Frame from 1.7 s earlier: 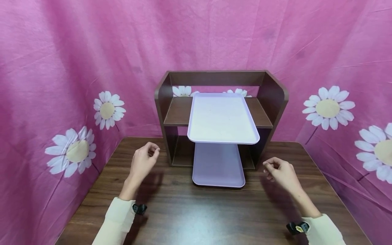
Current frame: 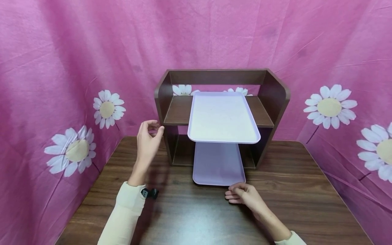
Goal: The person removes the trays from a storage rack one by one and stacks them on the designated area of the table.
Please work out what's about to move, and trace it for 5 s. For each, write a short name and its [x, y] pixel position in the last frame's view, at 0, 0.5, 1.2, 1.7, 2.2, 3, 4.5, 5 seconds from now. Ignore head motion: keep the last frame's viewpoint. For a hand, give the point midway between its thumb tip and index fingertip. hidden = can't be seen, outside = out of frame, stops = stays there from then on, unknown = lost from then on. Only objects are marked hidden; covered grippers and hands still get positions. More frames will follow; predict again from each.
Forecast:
light purple plastic tray: [218, 159] [218, 159] [219, 158] [222, 158] [224, 158] [225, 157] [218, 166] [220, 168]
left hand: [162, 125] [166, 120] [169, 117] stops
right hand: [235, 192] [229, 193] [230, 186] [236, 181] [241, 179] [248, 176] [259, 170] [262, 169]

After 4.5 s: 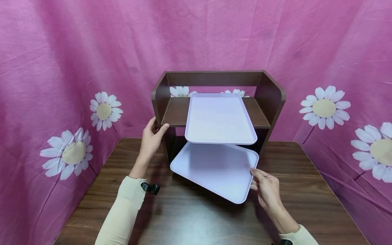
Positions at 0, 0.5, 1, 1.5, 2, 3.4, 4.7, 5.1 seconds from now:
light purple plastic tray: [216, 167] [217, 169] [220, 169] [221, 172] [219, 174] [215, 194] [215, 197] [214, 197]
right hand: [256, 171] [259, 169] [263, 168] [266, 170] [266, 172] [259, 189] [254, 194] [254, 195]

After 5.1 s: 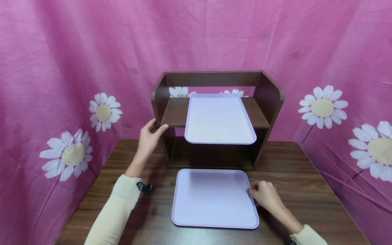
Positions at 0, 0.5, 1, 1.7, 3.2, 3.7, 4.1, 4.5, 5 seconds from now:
light purple plastic tray: [219, 117] [219, 117] [219, 117] [219, 117] [219, 117] [226, 117] [227, 118] stops
right hand: [254, 194] [255, 194] [252, 186] [243, 174] [232, 137] [241, 136] [245, 133] [248, 134] [252, 132]

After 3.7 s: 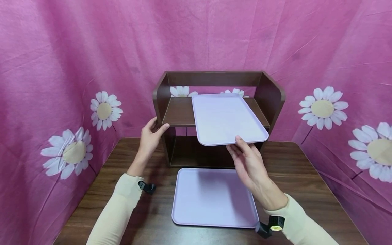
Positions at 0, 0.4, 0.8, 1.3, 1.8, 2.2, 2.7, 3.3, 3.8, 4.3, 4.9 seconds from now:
light purple plastic tray: [227, 117] [228, 118] [229, 118] [230, 118] [231, 118] [230, 120] [230, 120] [228, 120] [225, 122] [220, 126] [223, 134]
right hand: [242, 136] [246, 133] [249, 134] [253, 132] [257, 132] [260, 132] [265, 132] [272, 131] [276, 130] [281, 131] [283, 132]

